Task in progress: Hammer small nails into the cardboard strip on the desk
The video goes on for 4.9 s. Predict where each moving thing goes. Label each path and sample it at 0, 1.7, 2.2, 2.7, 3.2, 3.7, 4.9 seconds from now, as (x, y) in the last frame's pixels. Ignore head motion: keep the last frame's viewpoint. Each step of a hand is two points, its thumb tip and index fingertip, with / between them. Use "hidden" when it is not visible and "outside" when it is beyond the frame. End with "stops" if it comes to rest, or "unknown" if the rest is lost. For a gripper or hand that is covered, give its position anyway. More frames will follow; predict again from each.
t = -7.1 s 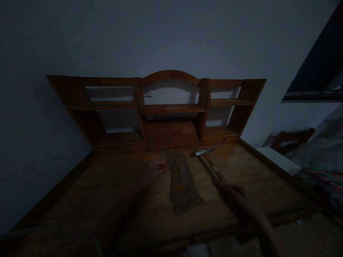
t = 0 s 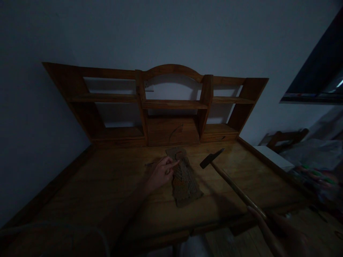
wooden-handled hammer: (229, 181) (228, 164) (227, 164) (227, 164) (227, 164) stops
small metal nail: hidden hidden (150, 156) (154, 153) (164, 158) (172, 163) (176, 171)
right hand: (261, 221)/(256, 212) (235, 179)/(238, 190) (233, 181)/(236, 191) stops

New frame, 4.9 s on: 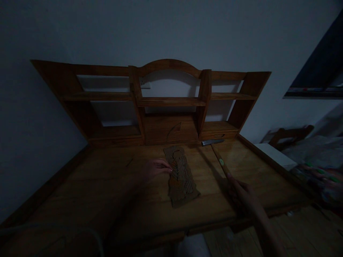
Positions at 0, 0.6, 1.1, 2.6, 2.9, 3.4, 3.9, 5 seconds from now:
wooden-handled hammer: (222, 164) (222, 164) (225, 162) (223, 164) (225, 163) (230, 171) (212, 181) (212, 189)
small metal nail: (171, 171) (176, 180) (176, 181) (178, 183) (178, 183) stops
left hand: (172, 171)/(171, 170) (176, 180)/(173, 180) (177, 180)/(174, 179) (180, 183)/(175, 185) (180, 184)/(175, 186) (182, 184)/(176, 185) stops
right hand: (229, 180)/(231, 190) (227, 180)/(228, 189) (227, 184)/(234, 196) (224, 183)/(230, 195) (226, 185)/(230, 193) (257, 201)/(259, 188) (246, 197)/(238, 186) (245, 205)/(238, 193)

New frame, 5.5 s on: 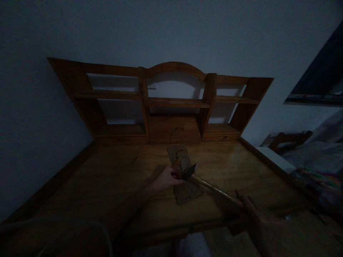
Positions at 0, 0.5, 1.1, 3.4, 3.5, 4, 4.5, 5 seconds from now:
wooden-handled hammer: (214, 189) (212, 186) (226, 174) (257, 177) (260, 178) (246, 178) (232, 182) (220, 181)
small metal nail: (134, 160) (134, 160) (134, 160) (157, 171) (160, 169) (181, 177) (184, 178) (185, 181)
left hand: (186, 183)/(181, 182) (186, 182)/(181, 182) (185, 183)/(180, 181) (160, 169)/(158, 171) (162, 169)/(161, 170) (181, 180)/(183, 181) (184, 183)/(188, 185) (186, 183)/(186, 189)
right hand: (245, 205)/(238, 194) (245, 206)/(238, 193) (247, 199)/(249, 190) (258, 208)/(262, 214) (261, 207)/(264, 215) (253, 209)/(255, 210) (250, 214)/(250, 204) (252, 207)/(251, 196)

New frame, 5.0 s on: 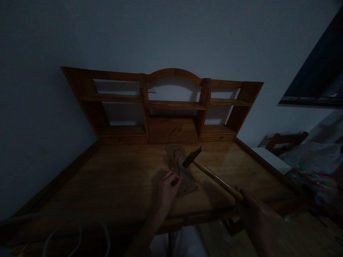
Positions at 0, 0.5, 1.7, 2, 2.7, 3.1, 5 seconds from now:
wooden-handled hammer: (213, 176) (212, 179) (207, 186) (213, 179) (210, 178) (211, 176) (222, 169)
left hand: (181, 178)/(181, 183) (180, 178)/(179, 183) (179, 179)/(179, 184) (180, 179)/(179, 185) (179, 180)/(179, 185) (179, 180)/(178, 185) (183, 173)/(176, 161)
right hand: (240, 199)/(240, 189) (238, 199)/(236, 188) (238, 204)/(233, 192) (238, 198)/(238, 189) (237, 196)/(235, 186) (237, 194)/(236, 184) (243, 193)/(245, 186)

